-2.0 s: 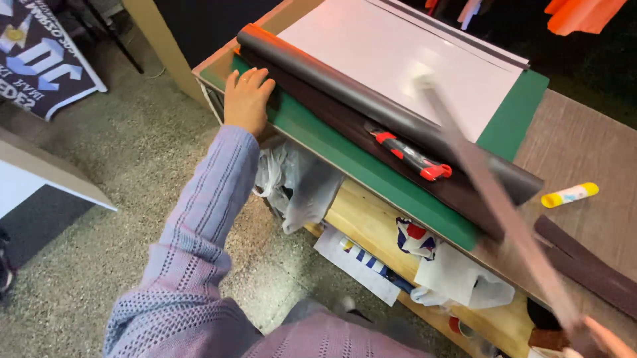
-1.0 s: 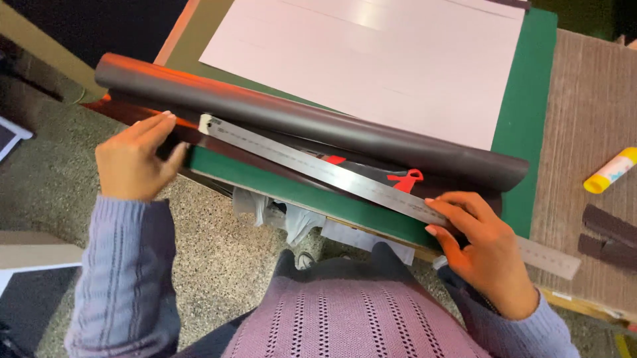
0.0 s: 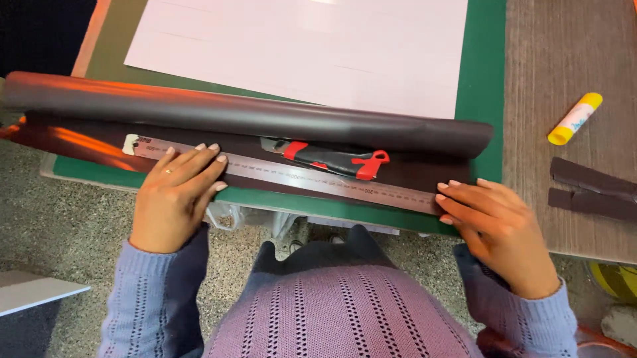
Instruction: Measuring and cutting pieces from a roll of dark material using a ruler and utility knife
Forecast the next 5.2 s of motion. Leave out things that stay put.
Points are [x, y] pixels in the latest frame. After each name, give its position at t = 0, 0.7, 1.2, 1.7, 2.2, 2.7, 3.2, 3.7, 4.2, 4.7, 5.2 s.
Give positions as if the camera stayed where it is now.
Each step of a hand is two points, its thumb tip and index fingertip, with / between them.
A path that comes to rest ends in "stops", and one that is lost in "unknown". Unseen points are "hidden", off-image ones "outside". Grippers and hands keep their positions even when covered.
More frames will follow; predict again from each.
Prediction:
long metal ruler: [318, 182] [326, 190] [327, 191] [319, 193] [316, 191] [324, 194] [321, 178] [311, 177] stops
red and black utility knife: [326, 158] [326, 158] [326, 158] [326, 158] [326, 158] [326, 158] [328, 159] [325, 157] [347, 137] [197, 160] [198, 160]
left hand: [222, 184]/[226, 161] [197, 185]/[192, 153] [197, 183]/[190, 159] [190, 189]/[189, 165] [191, 188]/[189, 163] [192, 189]/[191, 163] [232, 203]/[190, 175] [231, 172]/[146, 163] [245, 172]/[154, 163] [242, 179]/[150, 168] [242, 186]/[146, 167]
right hand: [447, 218]/[437, 201] [458, 221]/[451, 209] [455, 223]/[450, 204] [486, 224]/[478, 203] [482, 230]/[477, 213] [485, 232]/[478, 217] [377, 177]/[369, 143] [342, 177]/[333, 157] [363, 166]/[340, 123] [200, 171]/[167, 145] [200, 176]/[170, 155]

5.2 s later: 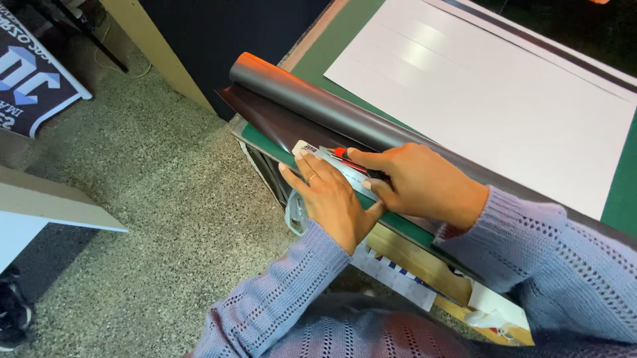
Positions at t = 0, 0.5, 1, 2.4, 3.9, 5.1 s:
red and black utility knife: [368, 169] [356, 163] [388, 179] [452, 218] [616, 325] outside
roll of dark material: [396, 139] [396, 139] [396, 139] [396, 139] [396, 139] [472, 184]
left hand: [382, 204]/[318, 157] [382, 198]/[321, 158] [392, 204]/[320, 158] [448, 240]/[371, 184] [438, 234]/[362, 185] [475, 271]/[421, 216]
right hand: [370, 183]/[348, 156] [372, 186]/[354, 163] [413, 206]/[390, 181] [494, 254]/[463, 222] outside/[618, 324] outside

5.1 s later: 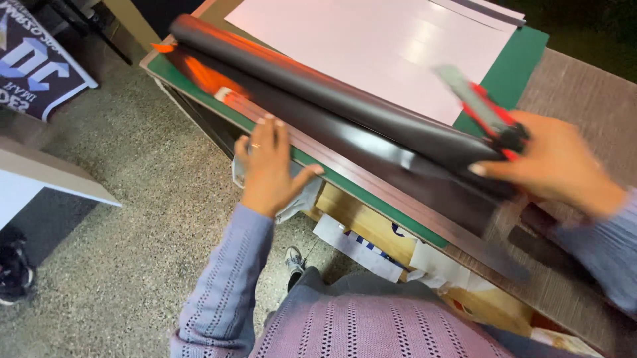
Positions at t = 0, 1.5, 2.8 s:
long metal ruler: [360, 178] [379, 146] [342, 162]
red and black utility knife: [488, 117] hidden [515, 229]
roll of dark material: [338, 101] [361, 105] [361, 105]
left hand: [325, 169]/[282, 123] [222, 52]/[218, 56] [212, 87]/[213, 68]
right hand: [478, 170]/[491, 143] [558, 239]/[550, 236] [476, 254]/[491, 243]

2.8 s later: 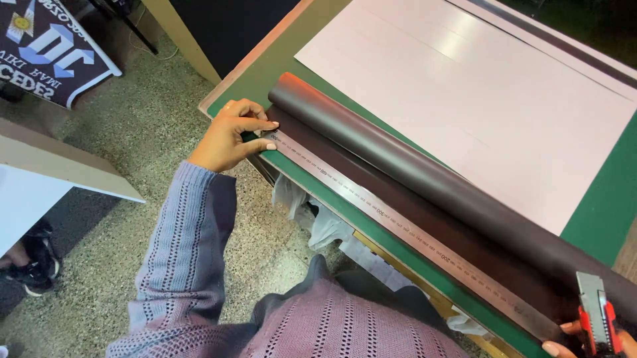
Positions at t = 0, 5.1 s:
left hand: [275, 148]/[278, 127] [297, 174]/[298, 141]
right hand: [549, 344]/[567, 334] [549, 340]/[554, 334]

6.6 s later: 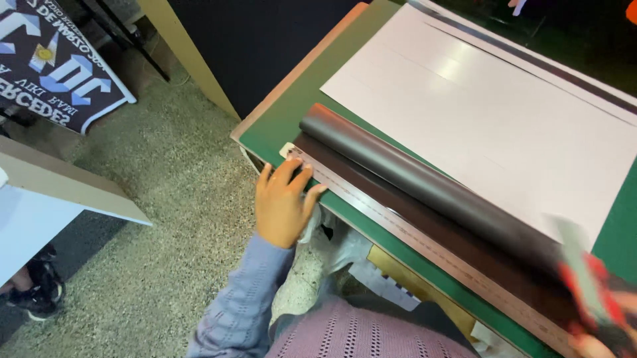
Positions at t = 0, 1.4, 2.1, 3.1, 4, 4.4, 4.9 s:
long metal ruler: [423, 245] [381, 223] [381, 223] [381, 223] [381, 223] [418, 252] [416, 248]
red and black utility knife: hidden [317, 156] [335, 168] [400, 214] [437, 242] [526, 283] [516, 268]
left hand: [329, 188]/[312, 168] [355, 208]/[297, 158] [358, 209]/[296, 161] [360, 207]/[295, 155] [358, 203]/[292, 152] [323, 189]/[286, 163] [309, 171]/[273, 156]

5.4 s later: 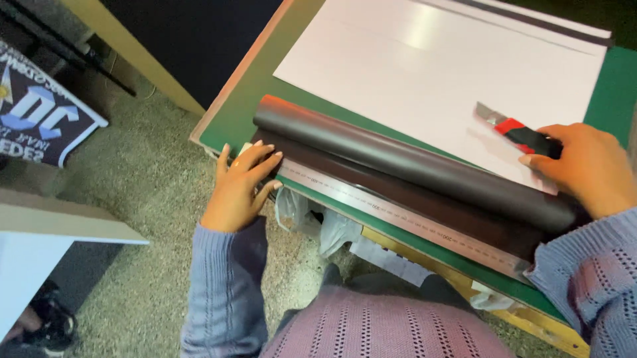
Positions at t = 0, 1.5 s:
long metal ruler: [403, 220] [469, 206]
right hand: [523, 160]/[536, 136] [590, 334]/[584, 321]

